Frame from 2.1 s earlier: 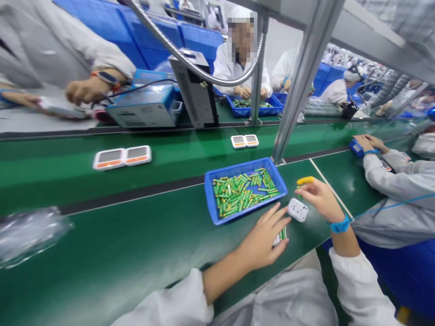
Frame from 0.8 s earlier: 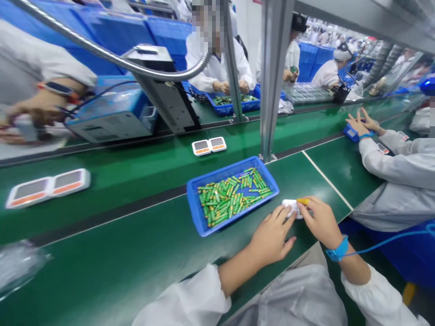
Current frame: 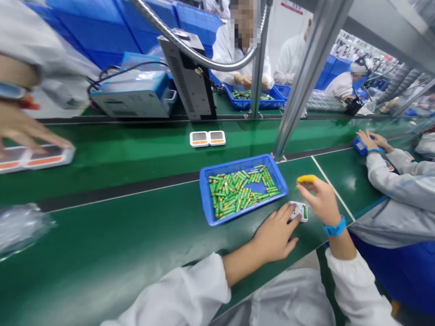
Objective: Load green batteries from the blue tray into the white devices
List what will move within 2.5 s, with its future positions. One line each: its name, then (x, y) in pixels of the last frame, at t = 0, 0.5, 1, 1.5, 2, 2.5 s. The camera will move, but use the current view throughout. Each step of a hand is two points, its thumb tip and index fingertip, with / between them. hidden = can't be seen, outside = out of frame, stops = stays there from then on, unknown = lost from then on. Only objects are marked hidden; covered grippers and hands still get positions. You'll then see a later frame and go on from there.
white device: (298, 212) (302, 211) (304, 212) (296, 224) hidden hidden
white device: hidden hidden hidden (278, 241) (307, 267) hidden
green battery: (305, 212) (305, 208) (306, 212) (298, 228) hidden hidden
green battery: hidden hidden (304, 211) (298, 224) hidden hidden
left hand: (296, 241)/(303, 217) (292, 239)/(302, 216) (292, 242)/(301, 215) (277, 271)/(281, 235) (316, 289)/(318, 249) unknown
right hand: (295, 185)/(291, 179) (306, 218)/(301, 214) (309, 222)/(302, 212) (295, 229)/(290, 213) unknown

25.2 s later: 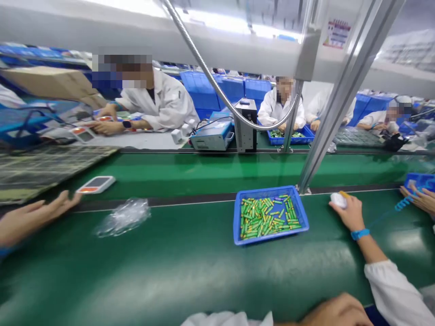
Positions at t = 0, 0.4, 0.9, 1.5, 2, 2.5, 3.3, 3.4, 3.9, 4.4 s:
white device: (338, 200) (329, 264) (287, 259) (260, 224) (252, 213) (252, 214) (251, 214) (250, 214) (236, 205) (239, 206)
green battery: hidden hidden hidden hidden hidden (268, 206) (263, 211) (260, 210) (248, 202) (250, 203)
left hand: outside/(369, 307) (343, 317)/(327, 249) (287, 257)/(296, 248) (269, 237)/(256, 204) (251, 219)/(243, 196) (256, 224)/(242, 198) (258, 223)/(242, 199) (257, 223)/(241, 199) (242, 213)/(223, 194) (244, 212)/(226, 194)
right hand: (332, 197)/(341, 191) (321, 264)/(324, 246) (284, 247)/(284, 226) (281, 201)/(277, 199) (282, 211)/(279, 212) (270, 209)/(265, 201) (264, 213)/(257, 210) (262, 217)/(254, 213) (273, 207)/(268, 206) (274, 214)/(270, 212)

